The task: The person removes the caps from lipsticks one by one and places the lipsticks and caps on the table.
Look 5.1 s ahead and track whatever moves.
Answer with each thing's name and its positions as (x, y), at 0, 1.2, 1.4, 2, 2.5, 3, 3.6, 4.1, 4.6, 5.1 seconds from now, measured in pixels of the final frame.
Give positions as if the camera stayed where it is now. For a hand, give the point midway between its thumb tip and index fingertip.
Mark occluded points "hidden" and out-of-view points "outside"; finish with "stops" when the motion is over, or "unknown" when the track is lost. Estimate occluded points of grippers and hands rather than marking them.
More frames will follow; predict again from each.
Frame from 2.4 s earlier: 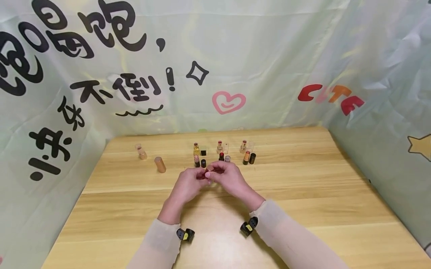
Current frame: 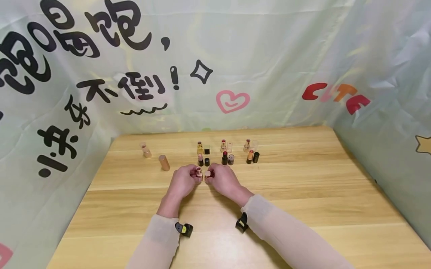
rose-gold lipstick: (166, 168) (166, 168) (166, 168) hidden hidden hidden hidden (197, 160) (216, 169) (225, 174)
peach lipstick cap: (164, 161) (164, 161) (164, 161) (164, 161) (164, 161) (162, 159) (163, 156) (201, 155) (224, 161) (232, 168)
left hand: (204, 178) (204, 178) (204, 177) (188, 165) (163, 154) (166, 159) (170, 159) (210, 156) (230, 171) (236, 176)
right hand: (210, 178) (210, 178) (210, 178) (209, 168) (191, 160) (185, 161) (187, 159) (207, 152) (226, 162) (233, 171)

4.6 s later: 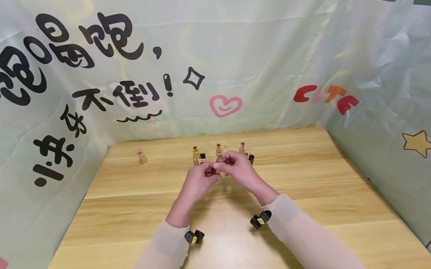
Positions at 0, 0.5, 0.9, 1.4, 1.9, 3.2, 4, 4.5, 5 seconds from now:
rose-gold lipstick: (211, 172) (219, 177) (223, 178) (226, 179) (226, 182) (223, 177) stops
peach lipstick cap: (217, 164) (225, 171) (229, 170) (232, 165) (237, 177) (231, 179) (231, 178) (230, 179) hidden
left hand: (224, 174) (230, 179) (233, 181) (231, 184) (231, 186) (228, 180) (227, 177) (223, 171) (199, 162)
right hand: (220, 165) (227, 174) (228, 176) (233, 168) (240, 178) (233, 183) (233, 182) (235, 177) (216, 154)

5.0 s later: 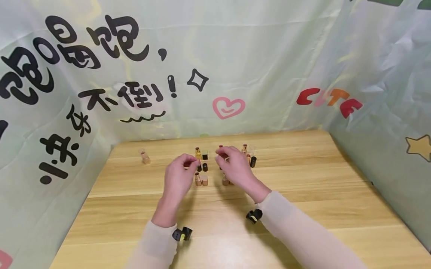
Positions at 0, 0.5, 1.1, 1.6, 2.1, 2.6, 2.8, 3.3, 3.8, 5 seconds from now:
pink-gold lipstick: (145, 158) (145, 158) (145, 158) (142, 155) (145, 156) (172, 147) (185, 150) (220, 164) (233, 173) (241, 181)
clear lipstick cap: (143, 152) (143, 152) (143, 152) (141, 151) (144, 153) (174, 143) (187, 145) (222, 156) (236, 168) (244, 174)
left hand: (201, 162) (172, 158) (147, 150) (145, 151) (150, 156) (178, 148) (195, 151) (228, 166) (240, 178) (250, 184)
right hand: (219, 155) (178, 152) (168, 155) (165, 157) (168, 157) (177, 143) (188, 144) (222, 157) (234, 171) (245, 178)

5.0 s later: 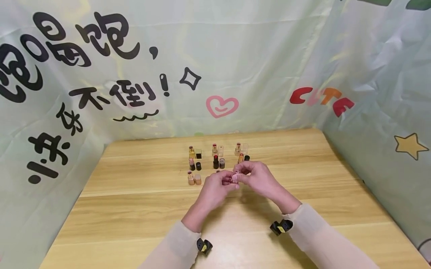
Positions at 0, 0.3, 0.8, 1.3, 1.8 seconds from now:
pink-gold lipstick: (233, 179) (236, 182) (241, 178) stops
clear lipstick cap: (236, 173) (239, 175) (259, 165) (256, 172) (252, 177)
left hand: (242, 183) (245, 186) (247, 181) (249, 176) (249, 178)
right hand: (238, 177) (241, 178) (258, 166) (258, 172) (255, 177)

